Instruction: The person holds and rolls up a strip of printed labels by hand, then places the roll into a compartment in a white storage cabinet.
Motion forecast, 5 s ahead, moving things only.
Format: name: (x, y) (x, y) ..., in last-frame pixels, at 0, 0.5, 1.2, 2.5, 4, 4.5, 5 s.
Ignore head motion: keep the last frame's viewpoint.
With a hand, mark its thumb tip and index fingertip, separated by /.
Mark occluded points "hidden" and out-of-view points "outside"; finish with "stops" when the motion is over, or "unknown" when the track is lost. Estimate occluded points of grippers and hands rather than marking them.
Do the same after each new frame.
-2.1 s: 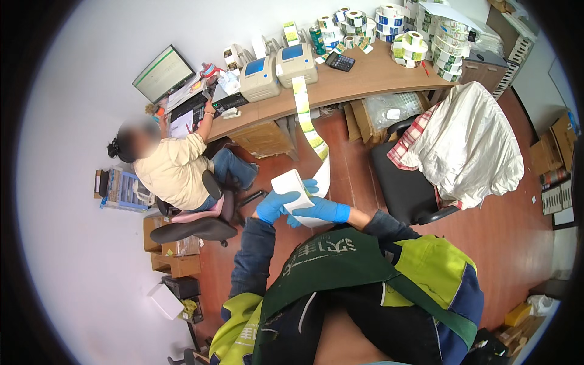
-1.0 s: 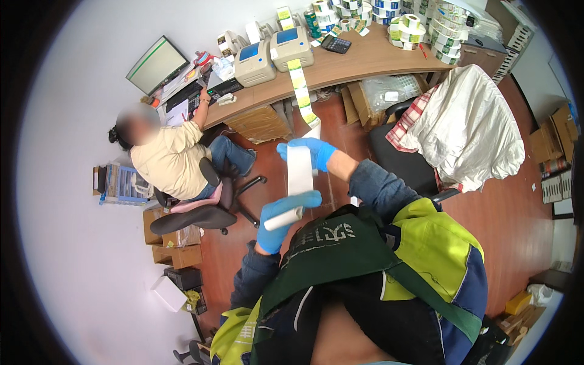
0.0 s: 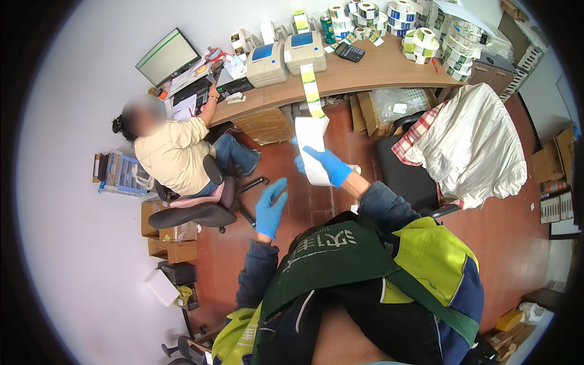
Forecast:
strip of printed labels: (311, 148) (312, 176) (297, 171) (306, 177) (310, 165) (309, 166) (303, 172)
left hand: (286, 197)/(282, 181) (303, 166)/(296, 149) (302, 172)/(308, 164) (300, 223)/(308, 215) (309, 159)/(307, 139) (314, 169)/(321, 156) (310, 178)/(316, 157)
right hand: (306, 148)/(297, 144) (309, 187)/(302, 192) (297, 183)/(290, 174) (299, 144)/(289, 143) (303, 186)/(298, 183) (304, 187)/(296, 182) (304, 194)/(291, 193)

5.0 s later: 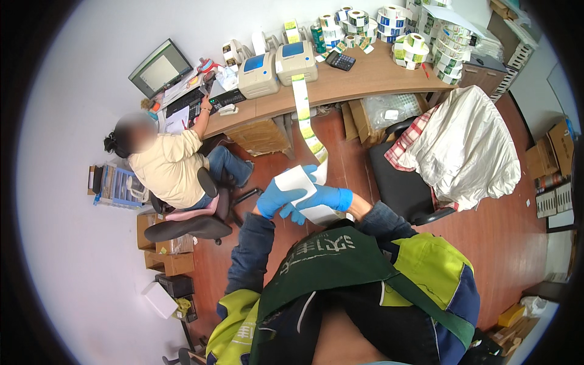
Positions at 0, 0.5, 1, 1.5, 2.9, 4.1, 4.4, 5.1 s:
strip of printed labels: (297, 184) (302, 182) (311, 183) (302, 195) (307, 200) (309, 192) (295, 183) (314, 194)
left hand: (305, 190)/(310, 169) (292, 172)/(295, 163) (317, 212)/(326, 201) (296, 244)/(304, 234) (299, 190)/(290, 174) (310, 194)/(315, 187) (278, 174)/(284, 166) (320, 228)/(327, 218)
right hand: (299, 205)/(286, 205) (324, 177)/(321, 178) (304, 160)/(295, 164) (297, 156)/(295, 154) (310, 202)/(299, 216) (309, 202)/(297, 195) (334, 187)/(324, 188) (305, 166)/(297, 165)

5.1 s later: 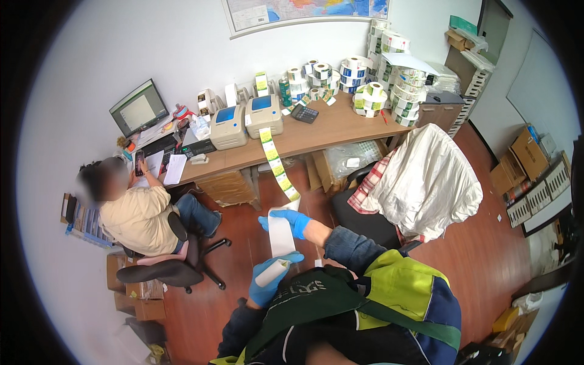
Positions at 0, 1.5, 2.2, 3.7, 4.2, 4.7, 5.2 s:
strip of printed labels: (281, 238) (263, 238) (265, 247) (275, 243) (285, 243) (282, 240) (281, 194)
left hand: (289, 267)/(294, 258) (263, 239)/(247, 221) (243, 238)/(257, 226) (290, 274)/(295, 267) (288, 283)/(301, 279) (267, 287)/(278, 280) (240, 269)/(235, 260)
right hand: (272, 213)/(265, 214) (266, 247)/(258, 250) (270, 258)/(264, 260) (264, 220)/(253, 225) (277, 210)/(268, 209) (288, 188)/(278, 192) (284, 188)/(268, 187)

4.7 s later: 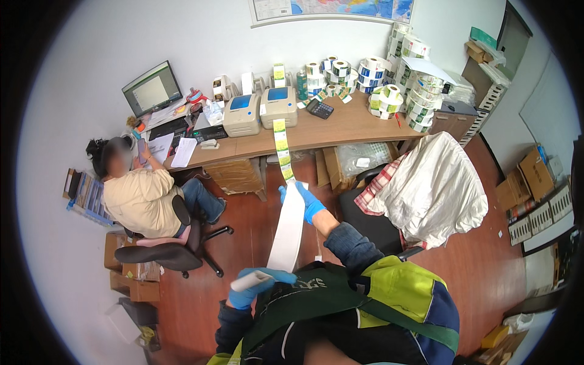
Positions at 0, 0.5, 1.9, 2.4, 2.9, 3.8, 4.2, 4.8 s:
strip of printed labels: (288, 233) (292, 186) (277, 238) (288, 231) (276, 233) (274, 213) (278, 241) (270, 232)
left hand: (271, 278)/(282, 272) (243, 258)/(238, 249) (269, 231)/(272, 222) (297, 256)/(301, 246) (274, 271)/(282, 264) (256, 242)/(247, 227) (265, 225)/(272, 217) (281, 242)/(284, 228)
right hand: (298, 181)/(287, 184) (295, 180)/(279, 178) (289, 234)/(285, 227) (283, 214)/(273, 216) (267, 198)/(261, 198) (269, 220)/(263, 224) (275, 250)/(269, 252) (272, 248)/(265, 245)

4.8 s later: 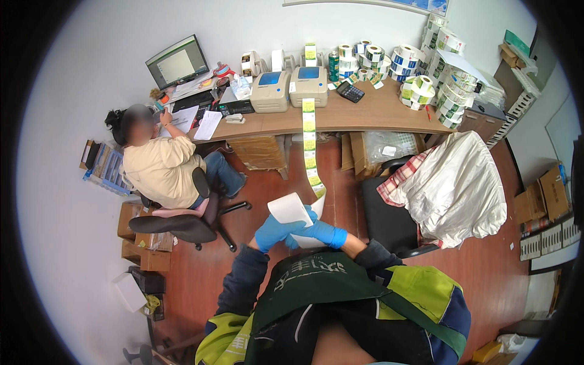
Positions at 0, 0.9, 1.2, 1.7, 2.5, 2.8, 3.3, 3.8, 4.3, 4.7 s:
strip of printed labels: (292, 213) (308, 212) (302, 218) (290, 225) (293, 201) (295, 221) (287, 215) (297, 216) (303, 204) (292, 215)
left hand: (303, 224)/(307, 210) (311, 234)/(314, 225) (307, 258)/(310, 247) (277, 274)/(284, 267) (270, 211)/(264, 195) (281, 197)/(293, 197) (298, 225)/(307, 211) (304, 231)/(308, 224) (304, 244)/(313, 235) (277, 240)/(280, 228)
right hand: (292, 229)/(285, 225) (305, 200)/(293, 200) (295, 194)/(284, 193) (291, 180)/(285, 179) (288, 203)/(275, 203) (292, 233)/(284, 237) (290, 233)/(282, 229) (306, 213)/(290, 219) (296, 173)/(290, 171) (297, 172)/(290, 171)

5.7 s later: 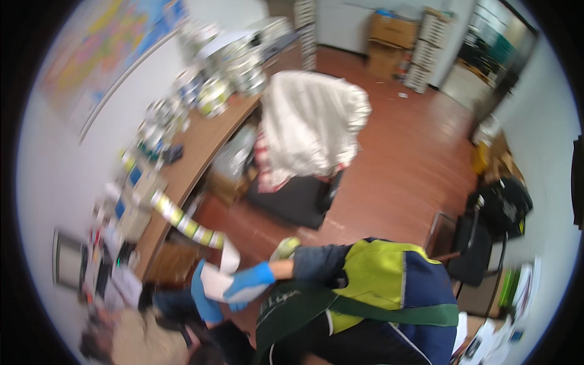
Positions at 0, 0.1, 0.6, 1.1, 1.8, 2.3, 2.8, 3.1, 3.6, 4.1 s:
strip of printed labels: (217, 281) (217, 282) (212, 287) (224, 280) (214, 286) (196, 258) (213, 269) (211, 270) (210, 274) (220, 268)
left hand: (205, 279)/(209, 264) (196, 284)/(209, 268) (210, 285)/(211, 274) (245, 288)/(245, 278) (239, 341)/(229, 331) (206, 295)/(188, 287) (197, 268)/(196, 258) (209, 275)/(211, 262) (206, 276)/(201, 266) (235, 281)/(228, 267)
right hand: (227, 294)/(230, 304) (228, 290)/(228, 300) (224, 282)/(220, 278) (206, 268)/(204, 276) (179, 254)/(175, 260) (197, 267)/(194, 271) (221, 282)/(220, 286) (224, 287)/(218, 288) (221, 267)/(220, 263) (207, 256)/(204, 266)

